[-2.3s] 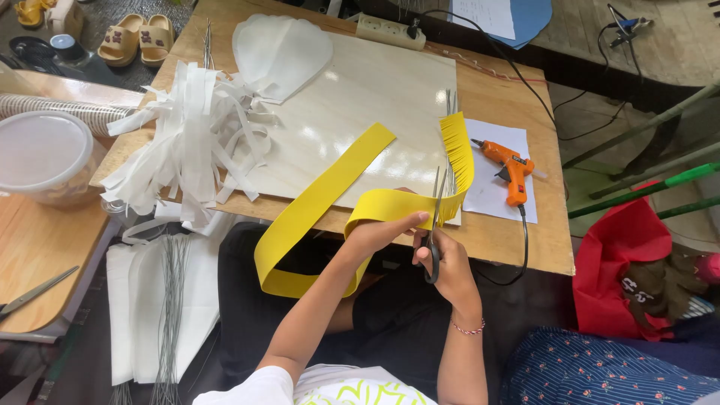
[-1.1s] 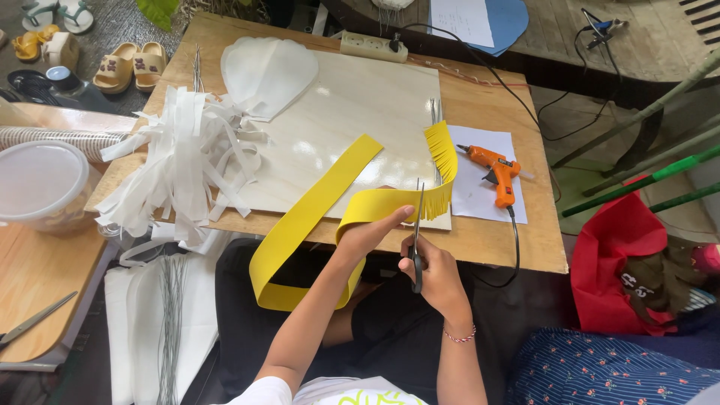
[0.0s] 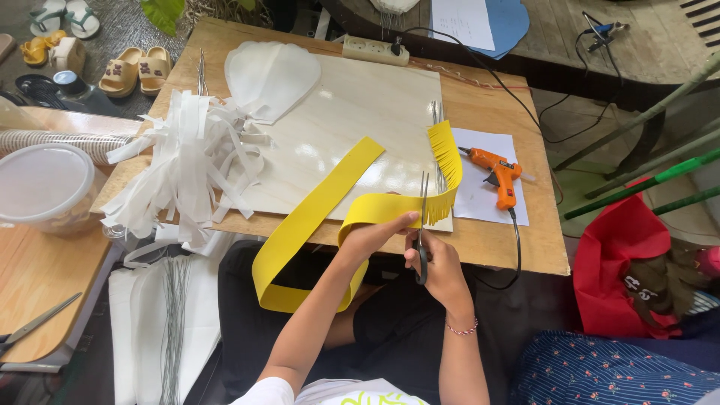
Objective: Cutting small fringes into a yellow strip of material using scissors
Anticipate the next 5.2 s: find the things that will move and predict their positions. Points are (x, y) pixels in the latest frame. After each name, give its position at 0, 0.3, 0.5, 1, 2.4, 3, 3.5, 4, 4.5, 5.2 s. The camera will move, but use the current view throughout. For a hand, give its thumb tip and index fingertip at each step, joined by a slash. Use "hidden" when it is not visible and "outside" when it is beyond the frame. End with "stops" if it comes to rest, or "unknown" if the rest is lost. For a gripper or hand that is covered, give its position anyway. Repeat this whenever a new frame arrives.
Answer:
black-handled scissors: (422, 233) (423, 231) (425, 229) (425, 228) (417, 242) (421, 237) (425, 236) (425, 236) (415, 250) (418, 248)
right hand: (398, 247)/(406, 251) (399, 244)/(406, 249) (406, 242)/(408, 247) (402, 243)/(408, 247) (394, 259)/(404, 262) (398, 253)/(406, 256) (401, 251)/(406, 254) (403, 250)/(407, 255) (394, 271)/(402, 264) (394, 268)/(405, 263)

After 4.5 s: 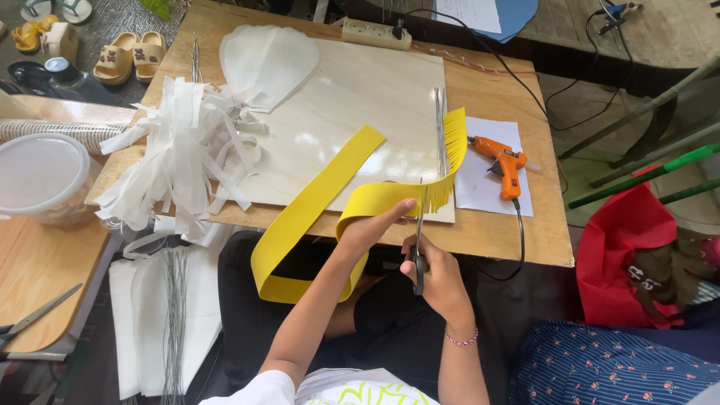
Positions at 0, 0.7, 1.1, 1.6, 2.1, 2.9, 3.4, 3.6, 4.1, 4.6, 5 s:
black-handled scissors: (419, 241) (421, 238) (422, 237) (425, 235) (427, 232) (424, 236) (426, 235) (427, 234) (429, 232) stops
left hand: (416, 200)/(413, 196) (421, 206)/(413, 198) (421, 208)/(413, 201) (420, 214)/(411, 197) (421, 219)/(412, 203) (419, 206)/(416, 198) (421, 212)/(414, 201) (418, 210)/(412, 201) (426, 220)/(416, 207) (421, 215)/(414, 207) (417, 213)/(412, 210)
right hand: (396, 262)/(404, 254) (397, 259)/(407, 253) (399, 256)/(410, 257) (402, 250)/(408, 250) (405, 244)/(408, 250) (402, 255)/(406, 248) (401, 254)/(411, 252) (402, 252)/(411, 253) (406, 245)/(410, 249) stops

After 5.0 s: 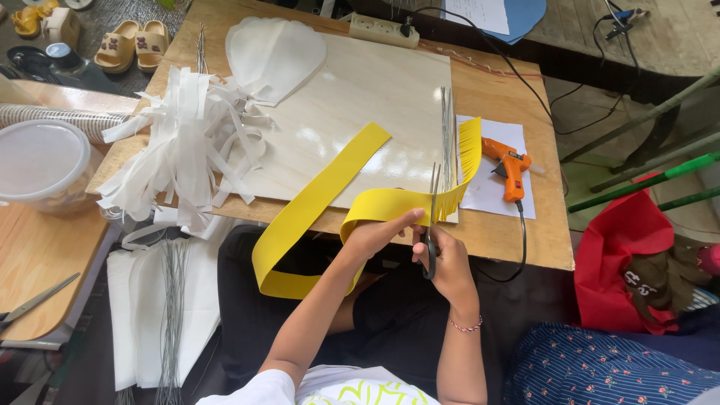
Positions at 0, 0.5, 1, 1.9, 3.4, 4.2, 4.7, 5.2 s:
black-handled scissors: (432, 226) (420, 241) (424, 237) (427, 232) (420, 238) stops
left hand: (419, 211)/(414, 208) (414, 198)/(411, 204) (418, 203)/(416, 203) (421, 211)/(417, 217) (415, 201)/(410, 203) stops
right hand: (409, 240)/(412, 243) (394, 266)/(407, 256) (398, 259)/(409, 251) (402, 248)/(411, 250) (399, 259)/(400, 250) stops

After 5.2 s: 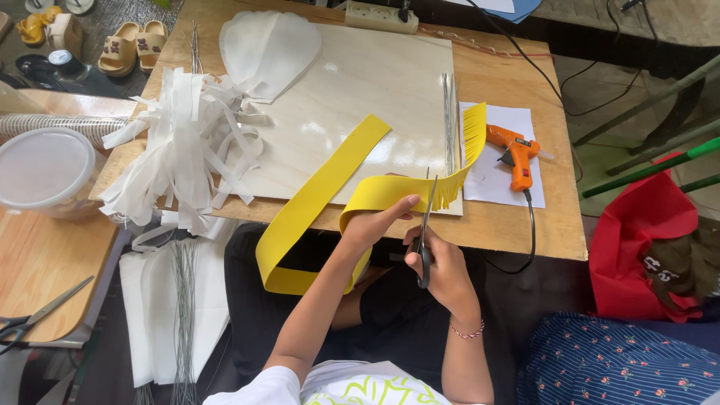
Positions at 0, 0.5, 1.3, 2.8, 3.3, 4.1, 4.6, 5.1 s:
left hand: (419, 198)/(417, 192) (418, 195)/(418, 188) (420, 202)/(415, 191) (419, 199)/(412, 201) (421, 211)/(418, 198) (423, 211)/(414, 212) (428, 213)/(421, 219) (423, 209)/(418, 210)
right hand: (399, 254)/(406, 245) (399, 252)/(407, 244) (398, 250)/(412, 248) (409, 261)/(405, 242) (406, 257)/(410, 245) (408, 249)/(414, 246) (412, 246)/(413, 247) (413, 256)/(412, 244)

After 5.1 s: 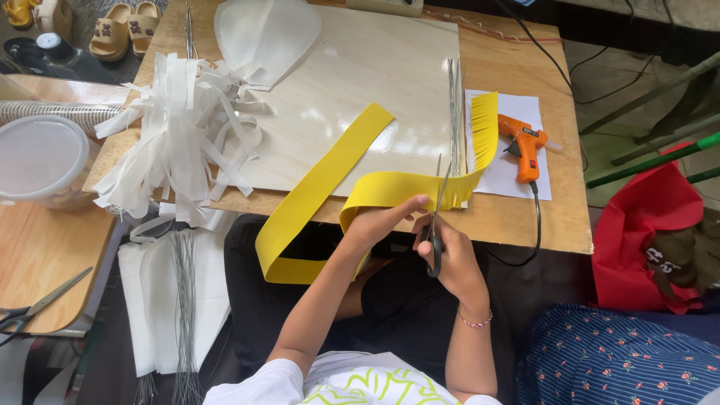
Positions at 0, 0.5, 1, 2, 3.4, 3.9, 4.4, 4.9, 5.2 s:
left hand: (426, 197)/(421, 198) (420, 194)/(418, 191) (425, 196)/(419, 187) (435, 212)/(428, 189) (428, 199)/(423, 183) (428, 200)/(420, 182) (434, 211)/(426, 191) stops
right hand: (415, 245)/(414, 232) (404, 258)/(409, 244) (409, 250)/(416, 244) (411, 232)/(416, 235) (410, 252)/(414, 242) (409, 249)/(418, 246) (409, 243)/(417, 238) (407, 238)/(419, 238) (410, 236)/(418, 236)

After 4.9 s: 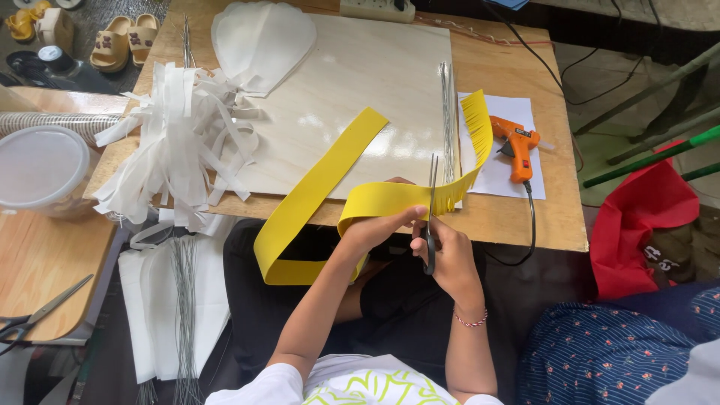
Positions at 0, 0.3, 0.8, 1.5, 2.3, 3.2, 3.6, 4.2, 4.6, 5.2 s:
left hand: (426, 210)/(418, 194) (427, 210)/(420, 193) (423, 198)/(417, 209) (421, 199)/(417, 192) (421, 202)/(419, 199) (421, 201)/(418, 202) (422, 203)/(420, 210) (426, 211)/(424, 223) (427, 208)/(425, 221) (423, 203)/(420, 199)
right hand: (402, 239)/(414, 239) (405, 237)/(413, 237) (410, 247)/(409, 236) (404, 252)/(409, 240) (402, 254)/(414, 240) (402, 250)/(415, 248) (406, 251)/(415, 244) (410, 246)/(419, 243) (415, 243)/(418, 239) (406, 257)/(411, 240)

